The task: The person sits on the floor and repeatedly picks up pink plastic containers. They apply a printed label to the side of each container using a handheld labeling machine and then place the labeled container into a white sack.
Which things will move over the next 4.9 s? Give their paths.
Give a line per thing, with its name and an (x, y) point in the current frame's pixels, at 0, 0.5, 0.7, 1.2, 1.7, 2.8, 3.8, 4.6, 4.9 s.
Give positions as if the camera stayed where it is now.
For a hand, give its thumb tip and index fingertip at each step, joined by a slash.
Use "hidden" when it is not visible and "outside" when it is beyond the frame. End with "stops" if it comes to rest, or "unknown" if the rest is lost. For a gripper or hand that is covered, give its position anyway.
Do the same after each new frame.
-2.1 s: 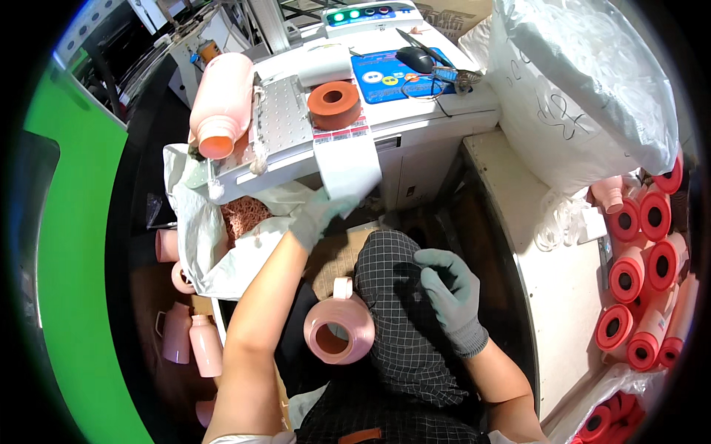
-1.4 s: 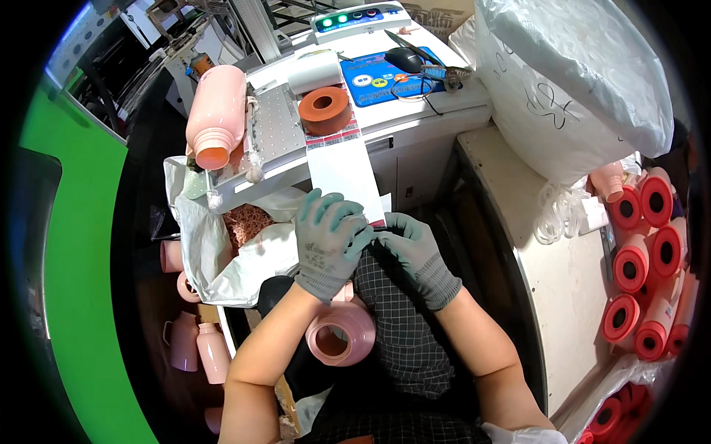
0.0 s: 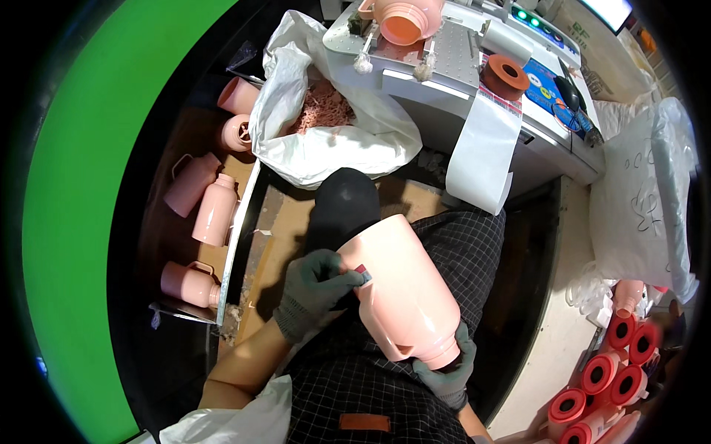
pink plastic container with handle: (402, 291) (546, 235) (579, 170) outside outside (433, 5) stops
pink plastic container with handle: (407, 16) (407, 16) (404, 1) (372, 293) (384, 289) (445, 305) (431, 257) (476, 322) (506, 332)
red round container base: hidden hidden hidden hidden hidden hidden (659, 315) (575, 287) (592, 338)
small red and white printed label: (362, 274) (553, 193) (577, 117) hidden hidden hidden hidden hidden hidden
left hand: (354, 281)/(340, 270) (408, 110)/(405, 71) (394, 62)/(394, 41) (364, 284)/(360, 271) (377, 306)/(395, 250) (402, 283)/(427, 216) (344, 221)/(357, 203) (381, 309)/(394, 251) (392, 283)/(398, 238)
right hand: (413, 366)/(457, 324) (545, 327)/(563, 290) (564, 265)/(603, 243) (403, 57)/(415, 4) (393, 40)/(407, 8) outside (503, 289)/(536, 259) (514, 285)/(506, 264) (519, 311)/(511, 293)

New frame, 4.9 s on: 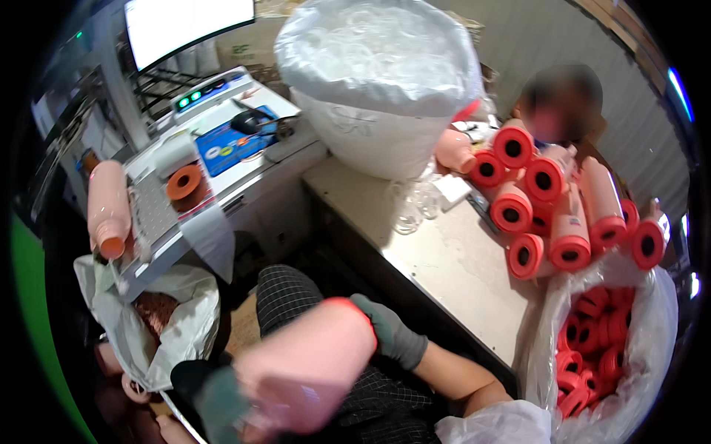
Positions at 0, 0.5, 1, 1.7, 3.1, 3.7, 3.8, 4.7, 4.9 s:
pink plastic container with handle: (306, 369) hidden hidden hidden hidden (525, 136) stops
pink plastic container with handle: outside outside outside outside (274, 389) (268, 395) (268, 396) (278, 385) (281, 396)
red round container base: (351, 310) hidden hidden hidden hidden (529, 133) stops
translucent white ring: hidden hidden hidden hidden hidden hidden hidden (358, 269) (252, 363)
left hand: (249, 400)/(220, 377) (284, 369)/(244, 341) outside outside (287, 391)/(249, 377) (282, 406)/(234, 383) (275, 408)/(228, 383) (272, 391)/(222, 370) (289, 400)/(267, 394)
right hand: (355, 305)/(339, 301) (460, 149)/(465, 138) (426, 166)/(429, 158) (261, 408)/(235, 371) (295, 377)/(304, 376) (292, 280)/(292, 259) (395, 242)/(396, 233) (382, 270)/(372, 262) (249, 361)/(235, 346)

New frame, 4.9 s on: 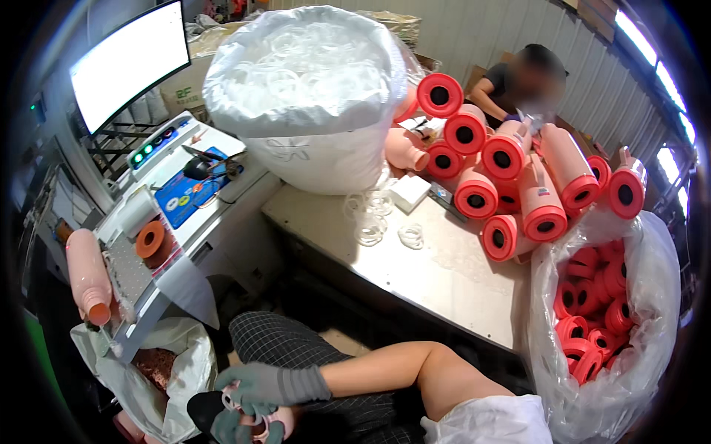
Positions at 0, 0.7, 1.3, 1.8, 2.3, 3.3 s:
pink plastic container with handle: (264, 420) (239, 406) (248, 407) (247, 404) (255, 414) (255, 414)
label strip with white backing: (187, 286) (187, 286) (187, 286) (187, 286) (187, 286) (207, 282)
orange-brown roll: (153, 243) (153, 243) (153, 243) (153, 243) (153, 243) (149, 223)
translucent white ring: (233, 396) (239, 403) (243, 409) hidden hidden hidden
left hand: (273, 422)/(248, 420) (272, 435)/(244, 425) (240, 418)/(231, 413) (244, 423)/(236, 412) (197, 321)/(181, 315) (258, 343)/(253, 346)
right hand: (229, 395)/(215, 385) (259, 441)/(241, 430) (268, 437)/(267, 419) (265, 436)/(259, 427) (186, 304)/(179, 269) (145, 245)/(151, 209)

